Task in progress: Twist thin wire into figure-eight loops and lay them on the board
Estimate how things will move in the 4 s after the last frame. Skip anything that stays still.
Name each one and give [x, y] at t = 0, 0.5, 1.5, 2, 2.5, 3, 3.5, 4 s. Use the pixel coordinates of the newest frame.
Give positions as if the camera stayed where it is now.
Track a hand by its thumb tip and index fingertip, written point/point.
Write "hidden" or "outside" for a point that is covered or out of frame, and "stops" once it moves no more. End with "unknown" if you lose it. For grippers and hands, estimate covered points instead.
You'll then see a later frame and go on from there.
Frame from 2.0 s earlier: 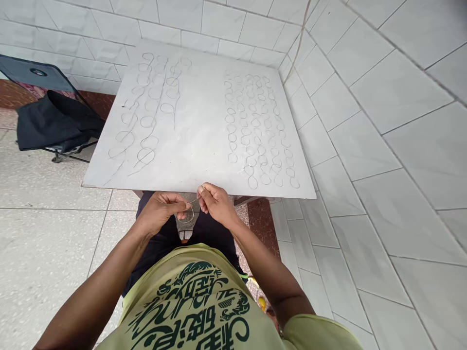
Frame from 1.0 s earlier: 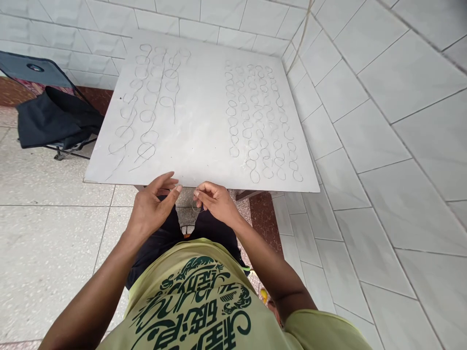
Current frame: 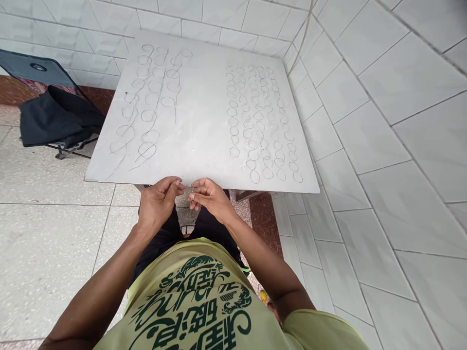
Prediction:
thin wire loop: [188, 195] [187, 195] [188, 193] [188, 193] [191, 196] [194, 195] [196, 193] [190, 184]
left hand: [179, 183]/[183, 182] [179, 185]/[181, 184] [180, 187]/[185, 180] [179, 188]/[185, 183] [183, 192]/[185, 195] [184, 188]/[188, 187] [184, 186]/[187, 186] [197, 199]/[196, 196]
right hand: [189, 194]/[193, 188] [191, 188]/[193, 193] [194, 188]/[197, 191] [192, 191]/[192, 188] [203, 185]/[200, 191] [202, 188]/[199, 190] [214, 189]/[204, 191] [210, 180]/[199, 183]

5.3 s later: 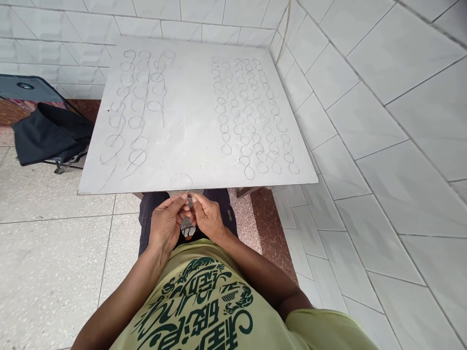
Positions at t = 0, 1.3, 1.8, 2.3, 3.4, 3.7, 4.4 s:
thin wire loop: [184, 190] [185, 203] [185, 207] [186, 197] [203, 188] [230, 159] [229, 158]
left hand: [189, 196]/[189, 196] [187, 212]/[182, 213] [187, 214]/[183, 214] [188, 203]/[184, 205] [201, 196]/[200, 195] [202, 198]/[201, 197] [199, 206]/[198, 207]
right hand: [193, 199]/[184, 199] [193, 199]/[179, 198] [196, 201]/[181, 202] [192, 186]/[189, 192] [208, 174]/[208, 179] [232, 158]/[230, 164] [232, 149]/[234, 156]

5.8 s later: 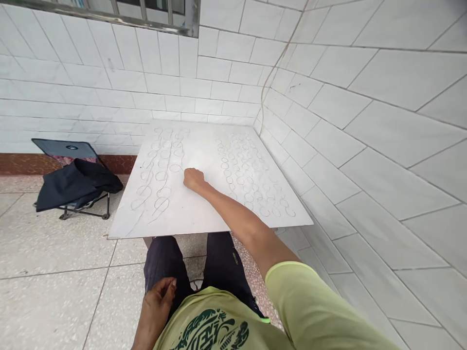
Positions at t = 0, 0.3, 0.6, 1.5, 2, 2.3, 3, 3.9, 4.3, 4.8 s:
thin wire loop: [182, 172] [201, 190] [205, 216] [200, 221] [199, 229] [201, 230] [199, 232] [198, 235] [200, 235] [203, 246]
left hand: [176, 283]/[177, 284] [172, 255]/[166, 244] [190, 226]/[188, 212] [197, 226]/[196, 228] [196, 228]/[195, 226] [206, 237]/[205, 237] [198, 231]/[198, 229] [195, 235]/[196, 234] [198, 232]/[198, 233] [205, 242]/[203, 246]
right hand: [191, 182]/[187, 181] [208, 193]/[207, 194] [213, 218]/[212, 221] [207, 221]/[206, 223] [202, 227]/[201, 235] [204, 227]/[203, 234] [201, 233]/[200, 243] [201, 234]/[202, 243] [201, 235]/[203, 245] [206, 230]/[197, 224]

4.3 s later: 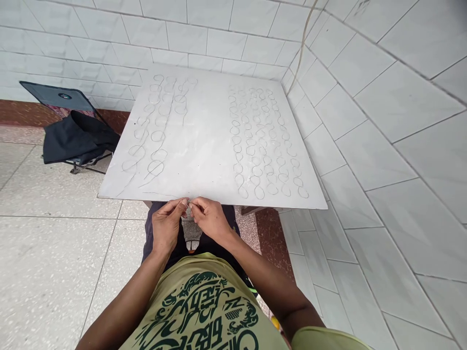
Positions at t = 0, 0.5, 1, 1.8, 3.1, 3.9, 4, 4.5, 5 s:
thin wire loop: [188, 205] [188, 217] [188, 227] [187, 228] [180, 213] [177, 201] stops
left hand: [187, 202]/[188, 202] [192, 213]/[191, 217] [193, 238]/[191, 239] [193, 234]/[189, 237] [179, 217]/[179, 222] [176, 209]/[176, 213] [176, 211]/[176, 216] [175, 205]/[175, 210] [177, 201]/[179, 205]
right hand: [191, 205]/[192, 215] [194, 201]/[184, 193] [190, 215]/[185, 216] [190, 216]/[208, 213] [190, 197]/[191, 215] [184, 194]/[193, 213] [196, 185]/[201, 198] [184, 193]/[189, 202] [184, 189]/[186, 198]

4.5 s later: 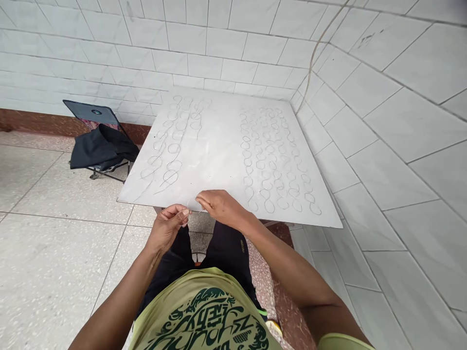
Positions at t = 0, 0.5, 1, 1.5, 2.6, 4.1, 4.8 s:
thin wire loop: [191, 209] [192, 207] [193, 208] [194, 208] [197, 205] [202, 211] [202, 215]
left hand: [189, 212]/[188, 216] [190, 208]/[191, 212] [193, 209]/[193, 215] [185, 205]/[196, 209] [186, 207]/[191, 206] [199, 199]/[199, 198] [201, 206]/[201, 205]
right hand: [198, 201]/[202, 209] [197, 197]/[198, 205] [199, 197]/[200, 205] [200, 195]/[197, 196] [205, 194]/[202, 198] [206, 208]/[211, 220] [204, 209]/[203, 216]

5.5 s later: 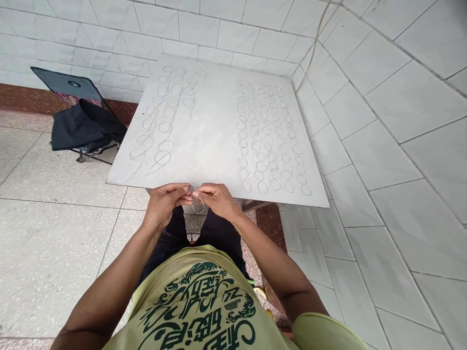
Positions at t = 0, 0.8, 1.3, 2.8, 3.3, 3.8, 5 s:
thin wire loop: [197, 200] [202, 192] [219, 156] [226, 77] [225, 77] [231, 76] [231, 76]
thin wire loop: [200, 75] [200, 75] [200, 75] [200, 75] [200, 75] [200, 86] [201, 172]
left hand: [191, 187]/[190, 187] [195, 177]/[194, 176] [189, 167]/[187, 165] unknown
right hand: [193, 193]/[194, 201] [207, 196]/[212, 204] [218, 156]/[220, 163] [214, 83]/[221, 81] [212, 80]/[220, 73] [196, 82]/[202, 78] [212, 196]/[206, 185]

